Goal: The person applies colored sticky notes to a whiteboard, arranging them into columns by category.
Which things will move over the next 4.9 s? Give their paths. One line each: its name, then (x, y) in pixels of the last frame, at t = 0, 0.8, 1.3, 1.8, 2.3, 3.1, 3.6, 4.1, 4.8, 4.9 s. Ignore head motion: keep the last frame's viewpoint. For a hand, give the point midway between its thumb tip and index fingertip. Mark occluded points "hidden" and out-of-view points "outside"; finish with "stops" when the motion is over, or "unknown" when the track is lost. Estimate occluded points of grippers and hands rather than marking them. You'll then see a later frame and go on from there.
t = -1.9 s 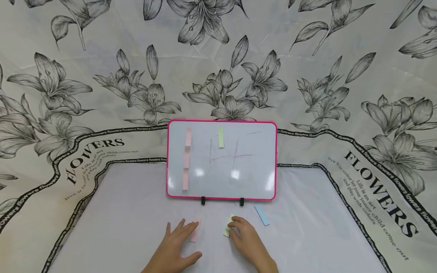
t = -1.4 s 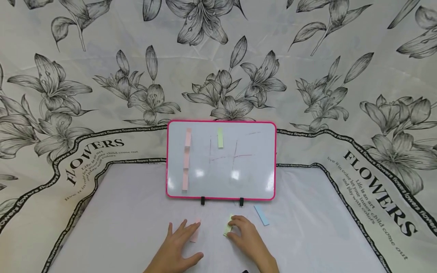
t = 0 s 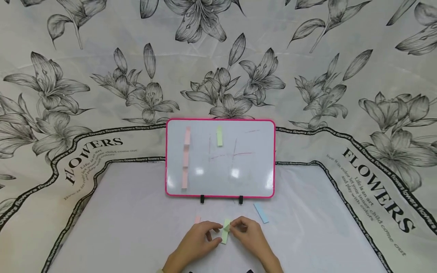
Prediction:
green sticky note: (227, 225) (228, 225) (230, 219) (235, 208) (242, 206) (237, 216) (228, 222) (223, 223) (216, 233) (216, 234)
left hand: (229, 233) (231, 235) (231, 236) (232, 236) (231, 237) (230, 237) (219, 231) (210, 234) (217, 234) (217, 234)
right hand: (237, 226) (240, 223) (243, 213) (248, 203) (254, 203) (250, 216) (242, 222) (237, 225) (230, 233) (229, 235)

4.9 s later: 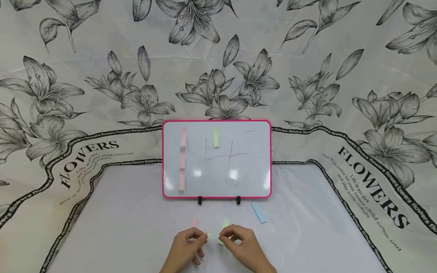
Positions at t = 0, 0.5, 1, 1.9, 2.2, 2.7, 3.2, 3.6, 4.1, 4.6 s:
green sticky note: (213, 235) (211, 242) (211, 243) (213, 228) (216, 207) (217, 183) (215, 169) (215, 164) (216, 160) (217, 159)
left hand: (214, 235) (212, 234) (213, 235) (219, 217) (223, 198) (224, 173) (222, 159) (221, 155) (222, 151) (223, 151)
right hand: (226, 236) (226, 238) (223, 241) (222, 234) (222, 214) (223, 189) (221, 176) (221, 171) (222, 167) (223, 166)

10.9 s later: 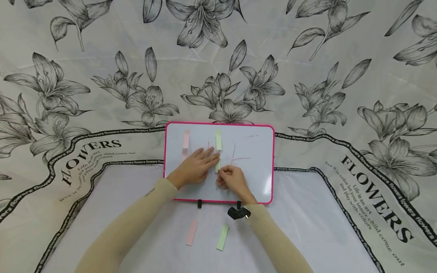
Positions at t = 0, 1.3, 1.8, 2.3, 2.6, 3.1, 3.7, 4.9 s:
left hand: (221, 164) (223, 167) (221, 166) (221, 169) (226, 169) (223, 173) (211, 213) (184, 236)
right hand: (225, 171) (224, 172) (224, 172) (224, 172) (225, 172) (226, 173) (235, 206) (226, 236)

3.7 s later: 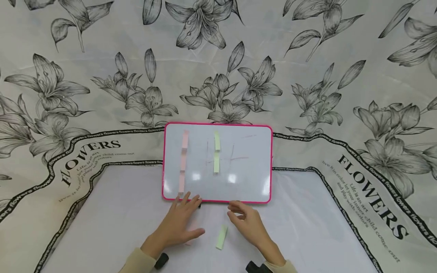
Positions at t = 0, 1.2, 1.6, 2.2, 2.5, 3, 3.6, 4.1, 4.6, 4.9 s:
left hand: (210, 212) (184, 235) (187, 236) (187, 236) (188, 237) (198, 241) (211, 247) stops
right hand: (234, 205) (225, 235) (221, 241) (222, 239) (224, 234) (226, 232) (225, 239) (227, 237) (229, 223) (228, 227)

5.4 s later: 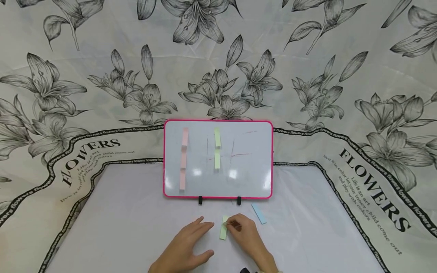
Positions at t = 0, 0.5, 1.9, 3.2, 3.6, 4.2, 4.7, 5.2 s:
green sticky note: (225, 222) (227, 222) (228, 222) (234, 216) (243, 205) (243, 202) (242, 205) (232, 211)
left hand: (221, 237) (228, 231) (231, 231) (232, 232) (231, 232) (232, 234) (220, 222) (224, 213)
right hand: (233, 224) (235, 219) (235, 219) (247, 211) (255, 203) (257, 202) (256, 206) (248, 211)

